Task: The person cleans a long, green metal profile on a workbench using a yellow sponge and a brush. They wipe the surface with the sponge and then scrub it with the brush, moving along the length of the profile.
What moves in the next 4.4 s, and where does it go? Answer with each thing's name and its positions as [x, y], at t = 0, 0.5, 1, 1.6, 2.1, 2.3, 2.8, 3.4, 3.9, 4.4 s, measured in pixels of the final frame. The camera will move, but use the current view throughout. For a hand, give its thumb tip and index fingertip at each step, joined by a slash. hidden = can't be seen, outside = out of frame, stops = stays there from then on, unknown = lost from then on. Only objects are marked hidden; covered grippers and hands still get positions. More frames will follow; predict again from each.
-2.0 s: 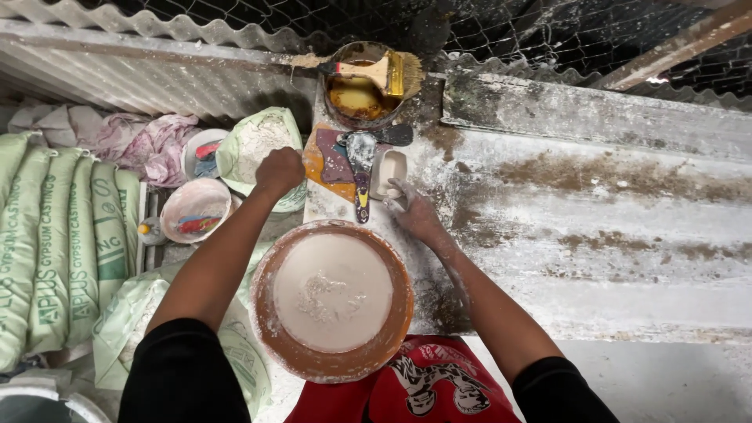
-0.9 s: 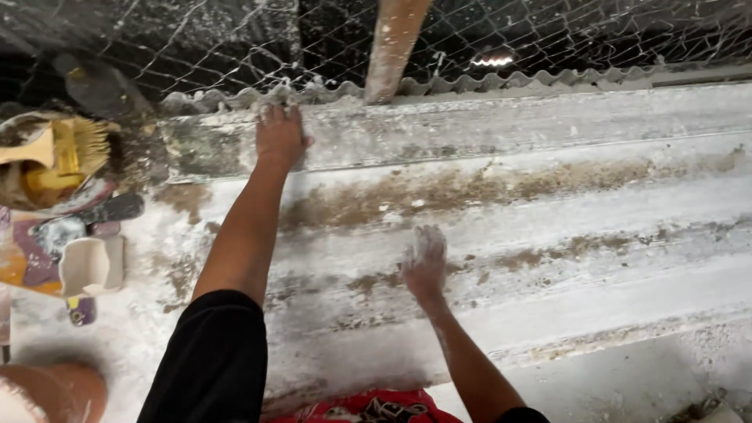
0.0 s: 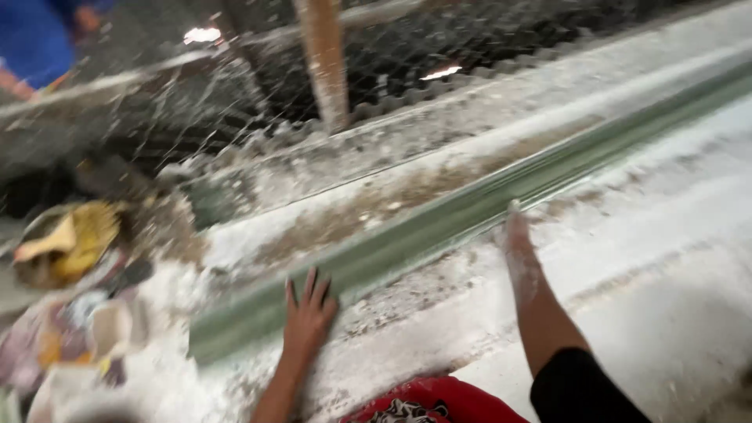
long olive-green profile mold: [470, 211] [504, 290] [486, 299] [473, 307] [483, 307] [492, 305] [637, 241] stops
long dark-green profile mold: [458, 118] [458, 118] [458, 118] [458, 118] [458, 118] [458, 118] [458, 118] [399, 140] [439, 169] [451, 207]
left hand: [325, 308]/[327, 303] [295, 405]/[290, 393] [350, 411]/[352, 396] [371, 419]/[362, 360] [362, 422]/[358, 367] [365, 416]/[355, 363] [334, 235]/[330, 224] [332, 172]/[304, 148] [346, 209]/[351, 207] [348, 286]/[349, 280]
right hand: [509, 196]/[499, 194] [499, 321]/[491, 308] [519, 318]/[529, 307] [498, 327]/[529, 317] [493, 333]/[527, 323] [498, 334]/[525, 319] [485, 242]/[478, 237] [474, 204]/[482, 190] [528, 176]/[538, 157] [511, 207]/[525, 197]

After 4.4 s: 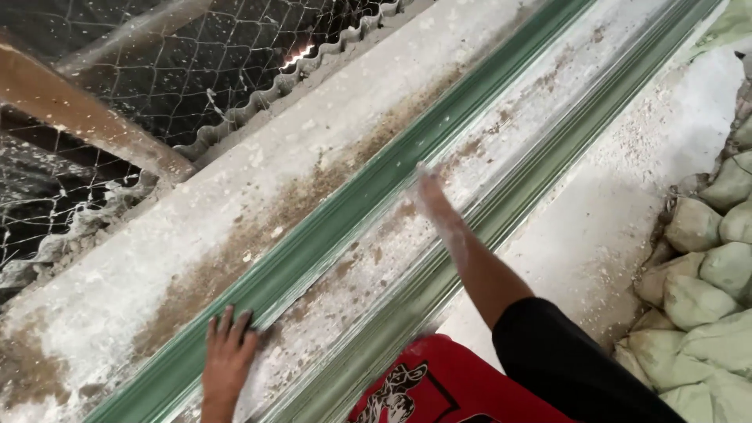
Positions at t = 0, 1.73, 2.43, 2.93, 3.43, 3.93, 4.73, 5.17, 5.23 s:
long olive-green profile mold: [511, 200] [480, 235] [423, 262] [395, 309] [387, 324] [380, 325] stops
long dark-green profile mold: [347, 206] [311, 241] stops
right hand: [408, 183]/[421, 166] [459, 242]/[477, 226] [445, 258]/[467, 241] [443, 253]/[458, 229] [268, 401]/[252, 385] [183, 366]/[171, 344] [181, 370]/[170, 346] [221, 370]/[208, 350] [227, 366]/[214, 345]

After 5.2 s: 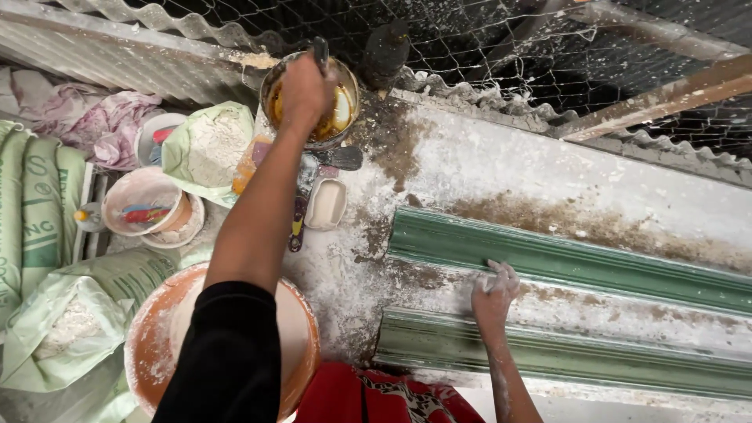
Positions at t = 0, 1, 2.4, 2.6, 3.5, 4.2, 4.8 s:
wide yellow paintbrush: [325, 76] [422, 198] outside outside outside outside outside
left hand: [333, 79]/[326, 69] [391, 177]/[398, 159] outside outside outside outside outside
right hand: [479, 282]/[492, 264] [533, 356]/[539, 342] outside outside outside outside outside

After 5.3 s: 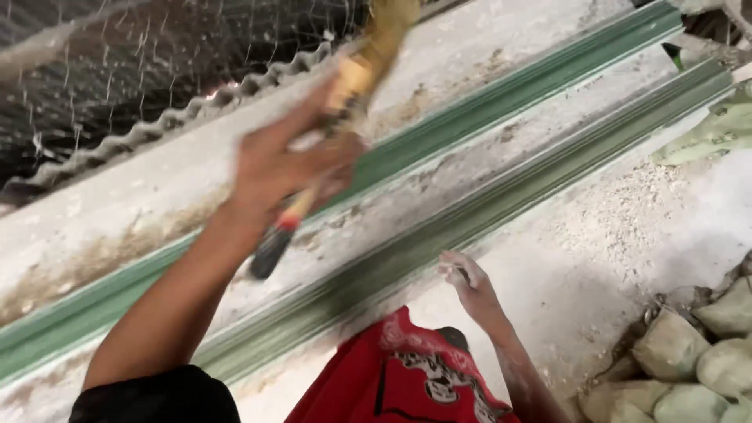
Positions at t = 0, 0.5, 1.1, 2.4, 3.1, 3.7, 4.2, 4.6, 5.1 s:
wide yellow paintbrush: [343, 106] outside outside outside outside [276, 347] [433, 251] [542, 186] [648, 121]
left hand: [358, 170]/[365, 144] outside outside outside outside [271, 363]/[265, 345] [430, 265]/[421, 251] [543, 196]/[531, 190] [651, 130]/[638, 123]
right hand: [450, 269]/[443, 252] [317, 414]/[316, 388] outside outside outside outside/[285, 409] [433, 343]/[434, 329] [508, 273]/[509, 265] [604, 185]/[603, 180]

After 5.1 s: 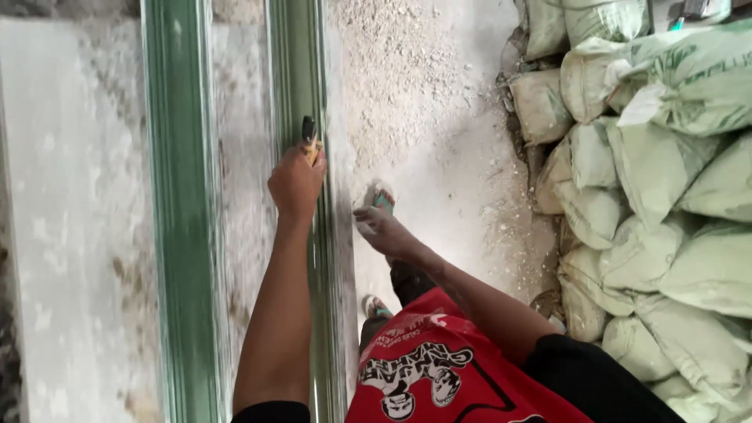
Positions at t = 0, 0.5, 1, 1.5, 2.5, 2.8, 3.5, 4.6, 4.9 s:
wide yellow paintbrush: [309, 147] [301, 10] outside outside [280, 187] [289, 313] outside outside outside
left hand: [321, 152]/[306, 156] [312, 13]/[294, 19] outside outside [286, 185]/[269, 174] [293, 311]/[276, 301] outside outside outside
right hand: [359, 226]/[355, 213] [327, 75]/[339, 46] [326, 68]/[327, 46] [324, 61]/[324, 38] [364, 179]/[371, 150] [380, 309]/[375, 287] outside outside outside

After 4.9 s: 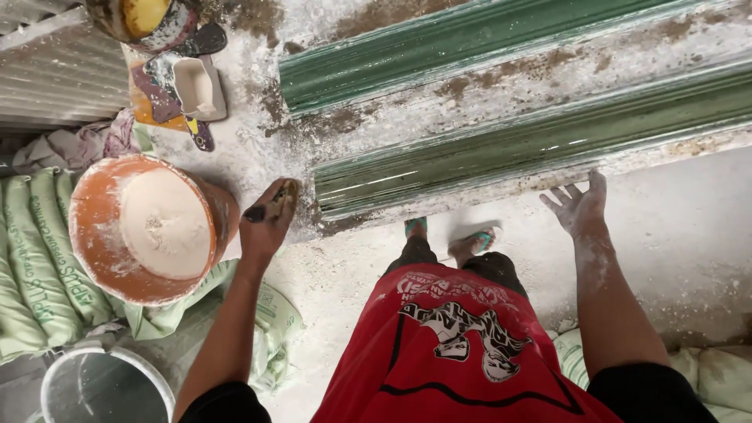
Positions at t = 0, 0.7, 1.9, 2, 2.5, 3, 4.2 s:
wide yellow paintbrush: [277, 203] [588, 128] outside outside outside outside outside
left hand: [293, 201]/[286, 182] [607, 126]/[594, 111] outside outside outside outside outside/[741, 291]
right hand: [595, 173]/[585, 172] [651, 177]/[627, 174] outside outside outside outside outside/[742, 219]

